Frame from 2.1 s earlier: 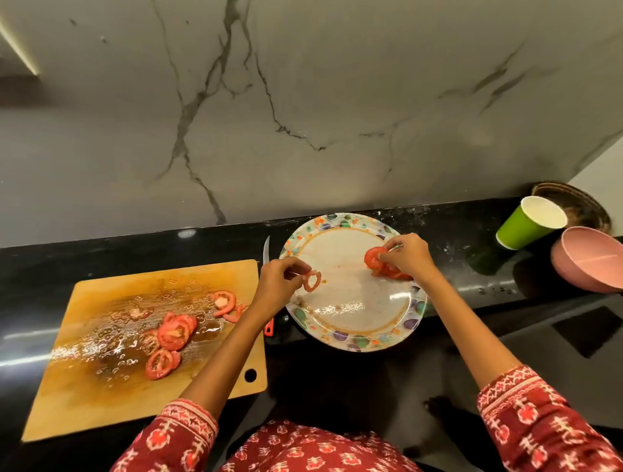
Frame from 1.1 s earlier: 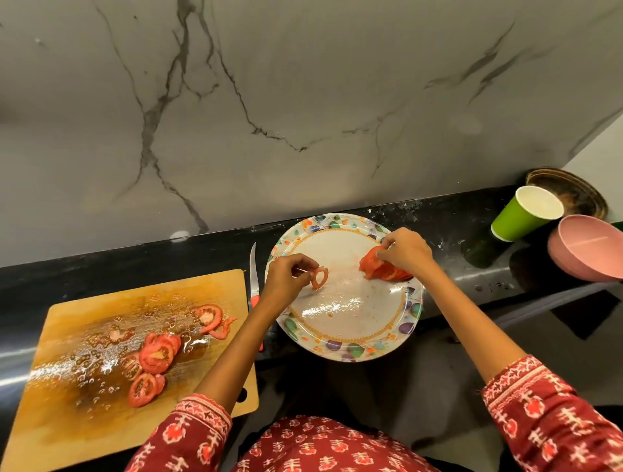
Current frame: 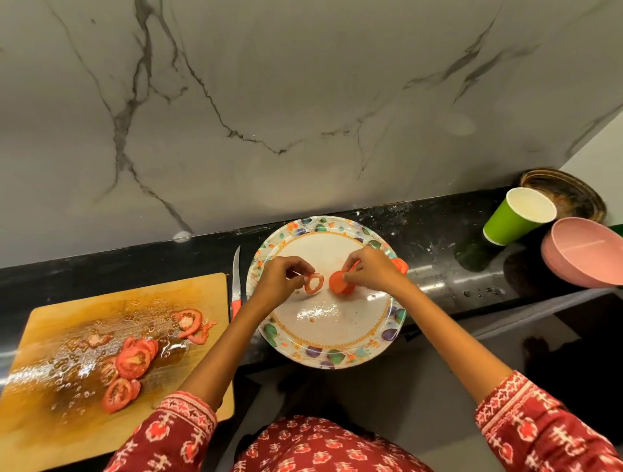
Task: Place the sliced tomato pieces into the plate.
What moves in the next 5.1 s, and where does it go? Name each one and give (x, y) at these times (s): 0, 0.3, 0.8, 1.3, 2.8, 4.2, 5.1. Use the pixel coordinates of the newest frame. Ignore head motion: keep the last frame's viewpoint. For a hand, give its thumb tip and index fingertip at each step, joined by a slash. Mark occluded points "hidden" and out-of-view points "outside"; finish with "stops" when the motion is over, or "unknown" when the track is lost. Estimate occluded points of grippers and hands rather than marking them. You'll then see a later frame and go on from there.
small tomato ring: (313, 283) (301, 292) (298, 289) (302, 288) (314, 280) (344, 257) hidden
small round tomato slice: (340, 282) (329, 289) (329, 289) (329, 289) (349, 267) (352, 272) hidden
row of overlapping tomato slices: (389, 268) (389, 268) (389, 268) (389, 268) (389, 268) (389, 268) (366, 272)
left hand: (305, 277)/(312, 270) (294, 285)/(300, 278) (290, 282)/(297, 275) (294, 280)/(299, 272) (305, 272)/(311, 265) (332, 278)/(331, 260) (354, 283)/(337, 260)
right hand: (344, 274)/(343, 274) (346, 277)/(337, 265) (356, 255)/(354, 253) (354, 257)/(354, 255) (343, 263)/(342, 251) (346, 253)/(349, 261) (366, 247)/(376, 263)

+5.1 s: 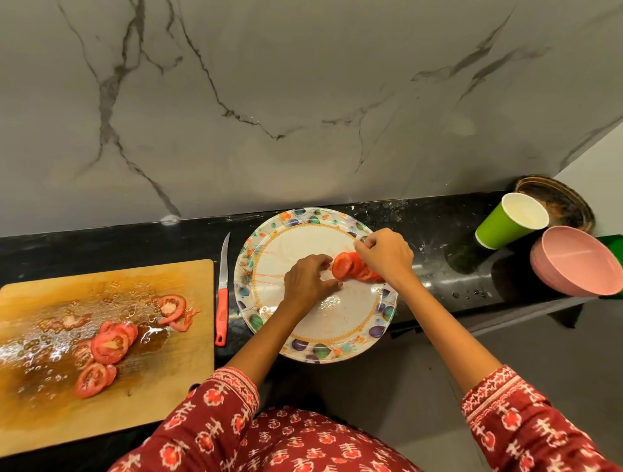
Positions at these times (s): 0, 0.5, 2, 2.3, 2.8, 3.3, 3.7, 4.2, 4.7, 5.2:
row of overlapping tomato slices: (358, 268) (364, 267) (347, 267) (349, 266) (356, 267) (358, 268) (360, 266) (360, 267) (369, 266) (376, 265)
left hand: (345, 278)/(329, 254) (347, 275)/(334, 250) (333, 279)/(323, 254) (340, 281)/(329, 250) (346, 283)/(333, 243) (354, 282)/(336, 242) (356, 275)/(342, 241) (357, 278)/(343, 241) (369, 278)/(354, 232) (375, 282)/(364, 238)
right hand: (360, 242)/(369, 259) (382, 229)/(382, 249) (340, 276)/(341, 257) (341, 278)/(342, 254) (356, 277)/(353, 254) (356, 278)/(355, 255) (356, 278)/(359, 254) (357, 280)/(359, 252) (367, 280)/(371, 249) (374, 278)/(375, 253)

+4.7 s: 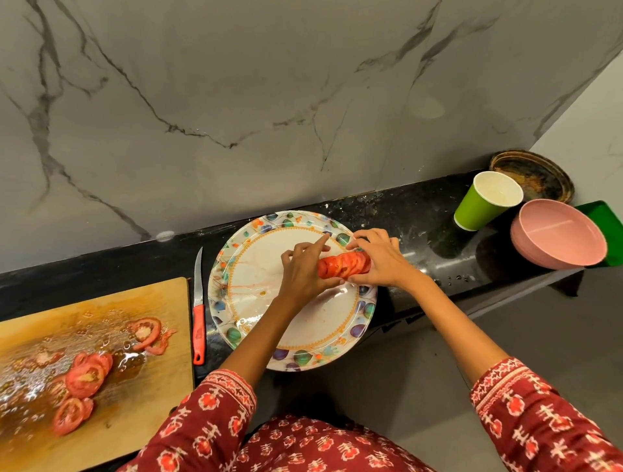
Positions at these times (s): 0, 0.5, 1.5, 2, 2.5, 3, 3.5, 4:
left hand: (345, 276)/(327, 231) (353, 280)/(338, 236) (352, 274)/(343, 239) (360, 274)/(349, 237) (358, 276)/(351, 237) (356, 274)/(347, 238) (358, 274)/(345, 238) (362, 276)/(349, 236)
right hand: (344, 278)/(347, 246) (352, 276)/(352, 250) (357, 275)/(355, 244) (357, 270)/(352, 248) (361, 270)/(357, 247) (361, 270)/(357, 244) (362, 269)/(360, 245) (366, 268)/(364, 247)

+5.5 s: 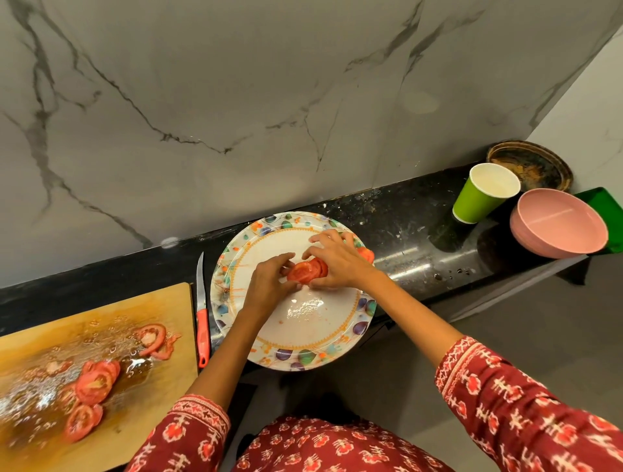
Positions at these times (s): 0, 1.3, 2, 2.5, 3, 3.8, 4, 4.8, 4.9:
round seeded tomato slice: (94, 385) (94, 385) (94, 385) (94, 385) (94, 385) (94, 385) (94, 385) (69, 394) (55, 399)
left hand: (303, 283)/(292, 252) (314, 280)/(300, 250) (318, 278)/(299, 247) (309, 284)/(295, 251) (300, 289)/(285, 255) (74, 377)/(64, 352) (38, 401)/(27, 375) (46, 417)/(41, 389) (45, 418)/(42, 397)
right hand: (307, 281)/(304, 254) (316, 276)/(312, 252) (314, 278)/(309, 253) (310, 279)/(306, 258) (323, 253)/(317, 236) (169, 336)/(162, 318) (123, 356)/(118, 342) (73, 389)/(71, 382) (58, 396)/(55, 387)

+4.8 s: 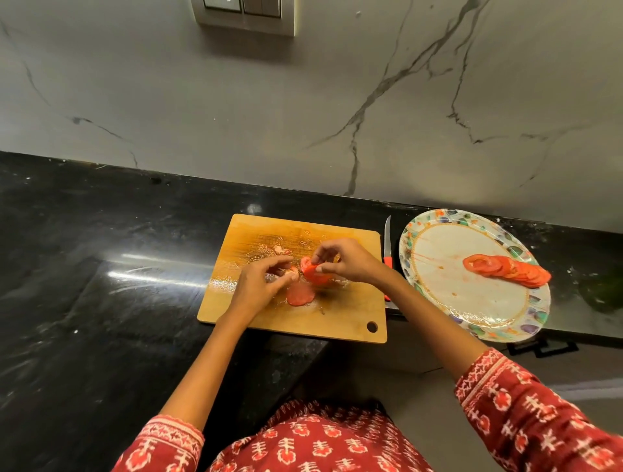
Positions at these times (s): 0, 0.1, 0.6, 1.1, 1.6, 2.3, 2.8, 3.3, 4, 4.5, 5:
round seeded tomato slice: (310, 270) (304, 267) (283, 271) (282, 275) (295, 270) (412, 255) (440, 256) (470, 256) (472, 261) (476, 261) (465, 256)
round red tomato slice: hidden hidden (314, 267) (312, 271) (335, 254) (487, 259) (481, 263) (490, 263) (490, 263) (494, 262) (497, 261)
left hand: (294, 277)/(292, 257) (295, 277)/(296, 261) (274, 272)/(276, 266) (272, 272)/(274, 269) (287, 265)/(290, 261) (405, 248)/(408, 244) (431, 251)/(434, 246) (458, 251)/(459, 246) (472, 276)/(460, 245) (478, 268)/(468, 242) (468, 270)/(461, 243)
right hand: (315, 266)/(312, 262) (308, 266)/(305, 260) (306, 244)/(304, 238) (315, 265)/(312, 257) (338, 248)/(337, 250) (490, 256)/(491, 253) (487, 255)/(488, 258) (475, 248)/(471, 244) (484, 246)/(477, 240) (476, 268)/(473, 236) (478, 272)/(475, 234)

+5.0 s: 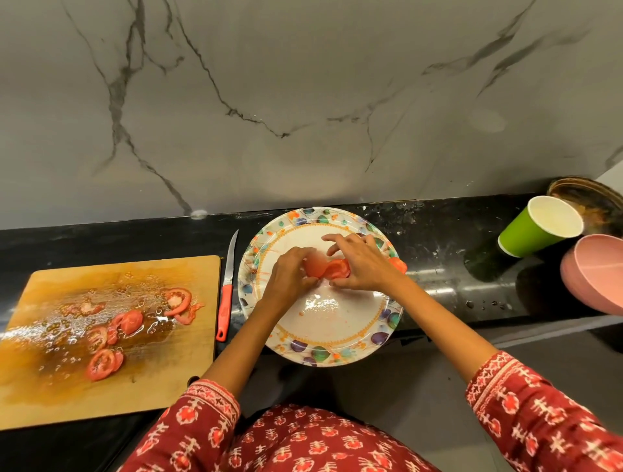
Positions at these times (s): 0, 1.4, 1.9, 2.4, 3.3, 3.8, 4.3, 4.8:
row of overlapping tomato slices: (360, 269) (374, 267) (352, 266) (359, 267) stops
round seeded tomato slice: (315, 264) (313, 264) (319, 267) (332, 267) stops
left hand: (320, 279)/(313, 248) (314, 277)/(310, 250) (324, 279)/(319, 251) (334, 281)/(329, 249) (322, 286)/(315, 249) (210, 300)/(206, 273) (53, 354)/(52, 331) (60, 346)/(59, 322)
right hand: (328, 280)/(323, 237) (319, 277)/(315, 239) (330, 278)/(326, 234) (351, 281)/(351, 235) (354, 282)/(359, 234) (250, 297)/(253, 271) (161, 311)/(172, 284) (176, 308)/(180, 299)

